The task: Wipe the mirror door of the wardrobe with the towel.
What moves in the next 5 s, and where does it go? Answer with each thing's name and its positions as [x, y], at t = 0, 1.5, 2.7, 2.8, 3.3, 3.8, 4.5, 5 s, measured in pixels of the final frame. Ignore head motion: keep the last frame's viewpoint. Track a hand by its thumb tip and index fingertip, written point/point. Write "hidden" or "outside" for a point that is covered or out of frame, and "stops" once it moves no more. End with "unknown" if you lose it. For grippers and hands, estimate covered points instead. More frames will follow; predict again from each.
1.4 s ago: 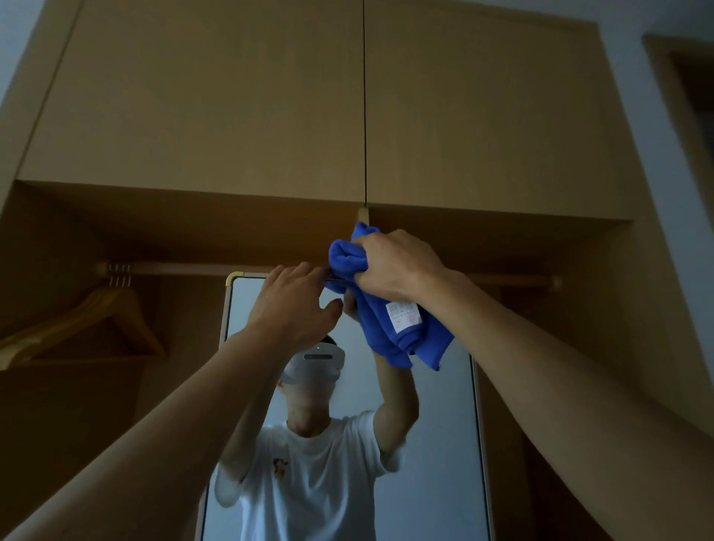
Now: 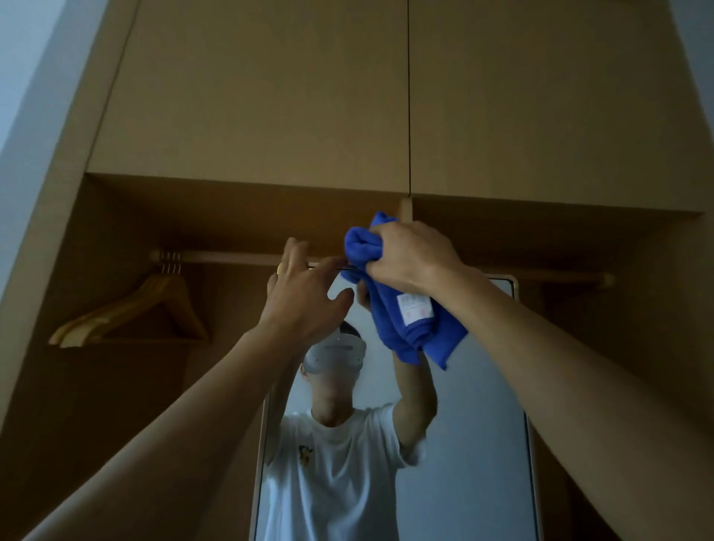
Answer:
blue towel: [399, 296] [352, 292] [324, 301] [322, 300] [295, 368] [233, 388] [205, 407] [239, 352]
left hand: [349, 292]/[344, 256] [300, 291]/[288, 266] [278, 313]/[280, 279] [274, 313]/[283, 281] [247, 317]/[248, 290] [250, 326]/[233, 313] [209, 343]/[244, 334] [232, 279]/[233, 277]
right hand: [371, 261]/[377, 251] [323, 256]/[332, 247] [299, 277]/[275, 261] [296, 280]/[271, 265] [265, 323]/[274, 309] [278, 344]/[268, 289] [242, 348]/[235, 322] [291, 280]/[259, 264]

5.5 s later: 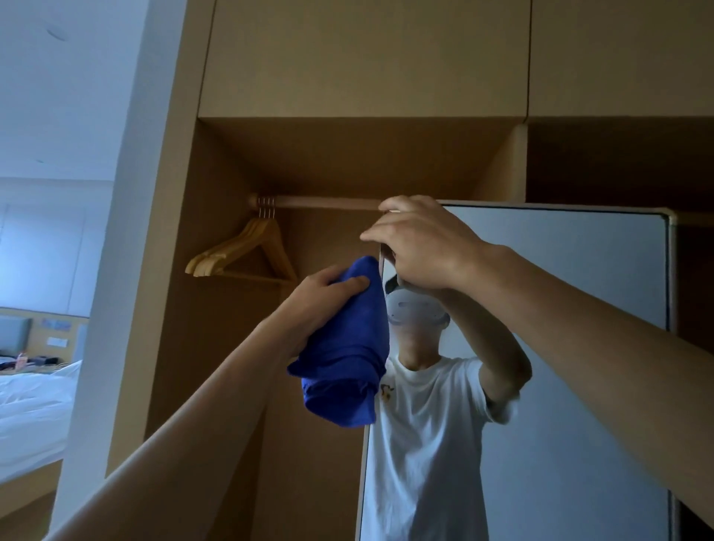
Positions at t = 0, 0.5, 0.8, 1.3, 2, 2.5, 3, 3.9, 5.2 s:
blue towel: [348, 344] [344, 373] [340, 441] [336, 531] outside outside outside outside outside
left hand: [366, 276]/[362, 277] [364, 298]/[366, 305] [356, 355]/[362, 356] [352, 431]/[358, 433] [343, 532]/[352, 522] outside/[349, 529] outside/[340, 540] outside outside
right hand: [390, 243]/[359, 230] [398, 271]/[367, 255] [384, 323]/[367, 325] [382, 380]/[363, 369] [373, 472]/[354, 463] [386, 506]/[360, 482] outside/[352, 526] outside outside

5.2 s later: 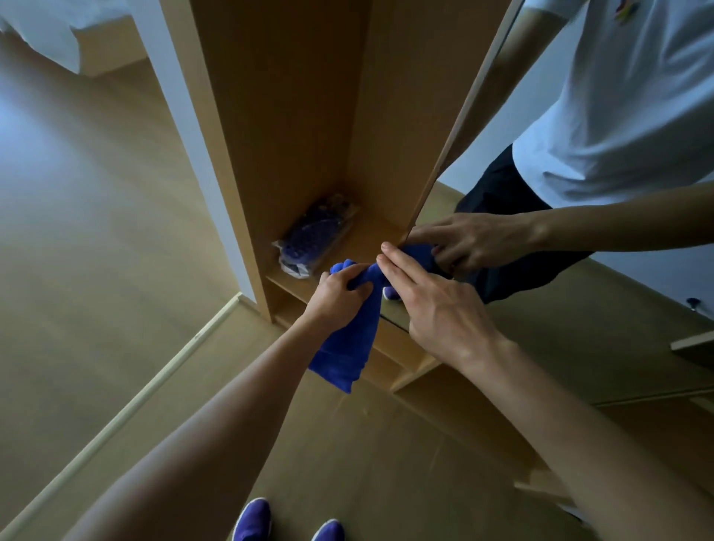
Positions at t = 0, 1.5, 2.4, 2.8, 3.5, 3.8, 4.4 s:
blue towel: [350, 329] [350, 366] [361, 361] [386, 374] [415, 390] [432, 397] [452, 406]
left hand: [366, 280]/[369, 260] [349, 326]/[354, 312] [365, 305]/[372, 304] [362, 307]/[372, 306] [374, 327]/[390, 303] [374, 328]/[369, 291] [382, 327]/[373, 289]
right hand: [411, 295]/[383, 247] [374, 357]/[375, 344] [363, 335]/[369, 330] [397, 355]/[403, 349] [428, 370]/[429, 366] [447, 377]/[451, 377] [472, 387]/[469, 392]

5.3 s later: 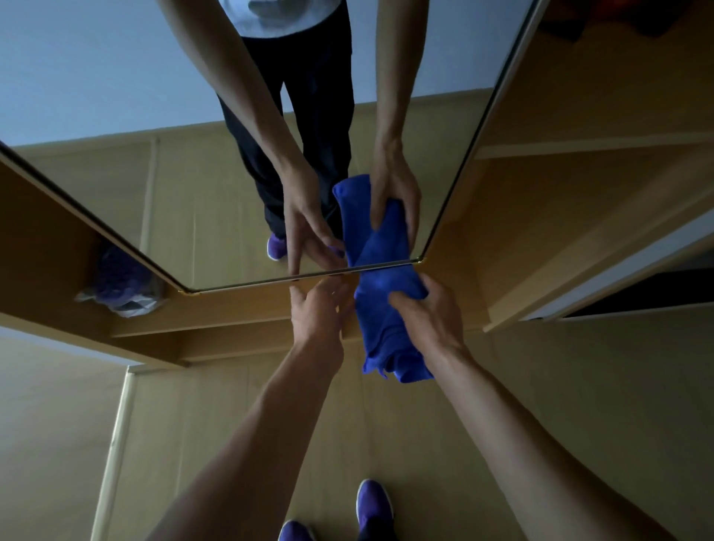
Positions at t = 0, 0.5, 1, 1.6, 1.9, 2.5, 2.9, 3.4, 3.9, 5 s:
blue towel: [390, 321] [444, 286] [443, 277] [450, 250] [478, 211] [514, 156] [581, 61] hidden hidden hidden
left hand: [340, 283]/[314, 276] [345, 281]/[344, 272] [372, 278]/[380, 268] [377, 278]/[384, 269] [372, 267]/[381, 262] [450, 223]/[407, 197] [519, 93]/outside unknown
right hand: [395, 295]/[395, 289] [444, 283]/[464, 254] [434, 277]/[453, 248] [443, 242]/[464, 210] [466, 215]/[504, 157] [503, 155]/[551, 70] [570, 72]/outside unknown

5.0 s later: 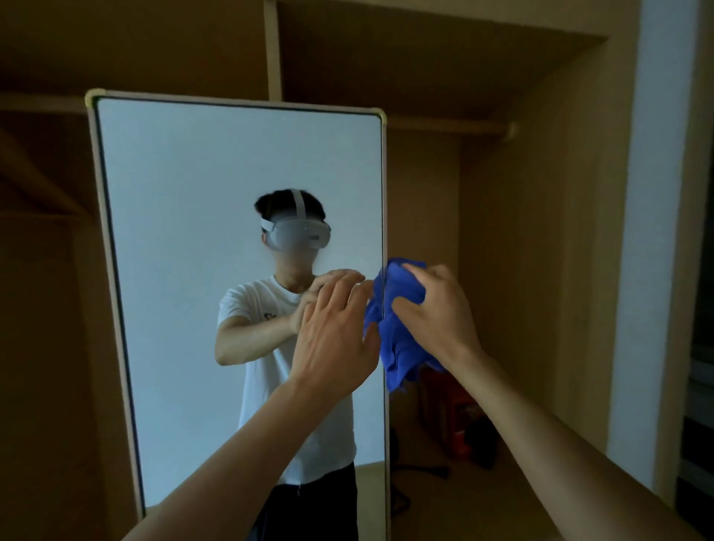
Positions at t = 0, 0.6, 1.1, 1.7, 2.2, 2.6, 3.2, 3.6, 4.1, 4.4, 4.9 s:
blue towel: [406, 320] [410, 357] [414, 351] [409, 198] [409, 223] [413, 216] [416, 115] [412, 90] [334, 93] [355, 86] [269, 93]
left hand: [374, 320]/[370, 281] [386, 310]/[382, 270] [376, 292]/[371, 254] [381, 221]/[374, 181] [361, 136]/[348, 92] [350, 134]/[350, 93] [344, 139]/[349, 88] [293, 131]/[289, 90] [291, 128]/[290, 106] [235, 119]/[228, 85] [148, 96]/[139, 80]
right hand: [401, 294]/[404, 262] [399, 324]/[398, 298] [403, 320]/[397, 301] [397, 167]/[402, 170] [403, 190]/[405, 180] [405, 185]/[399, 178] [413, 118]/[394, 75] [407, 106]/[388, 72] [323, 102]/[300, 81] [353, 98]/[325, 57] [252, 96]/[230, 71]

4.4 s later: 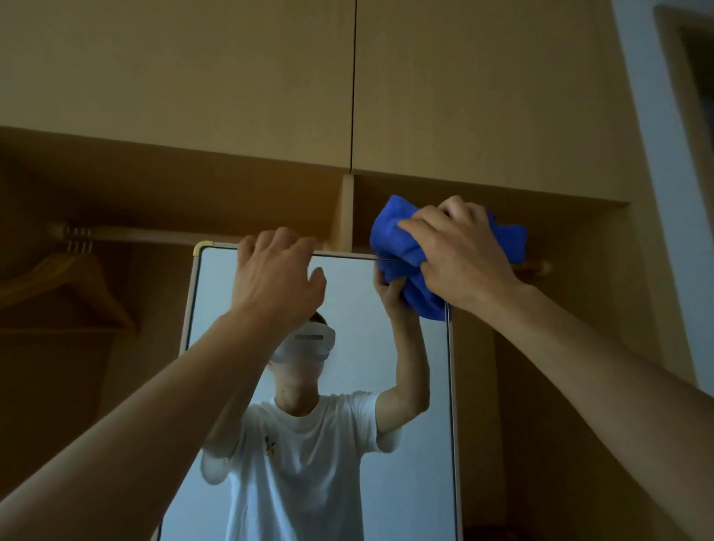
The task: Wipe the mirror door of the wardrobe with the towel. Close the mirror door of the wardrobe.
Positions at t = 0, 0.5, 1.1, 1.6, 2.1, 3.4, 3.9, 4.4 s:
blue towel: [430, 245] [355, 249] [257, 239] [297, 361] outside outside outside outside
framed mirror door: [316, 441] [316, 441] [316, 441] [316, 441] [316, 441] outside outside outside
left hand: [318, 267]/[313, 238] [249, 249]/[240, 233] [209, 250]/[178, 192] [271, 320]/[236, 275] [324, 536]/[281, 449] outside outside outside
right hand: [427, 255]/[404, 223] [341, 252]/[322, 231] [262, 246]/[242, 199] [310, 336]/[325, 286] [329, 512]/[327, 463] outside outside outside

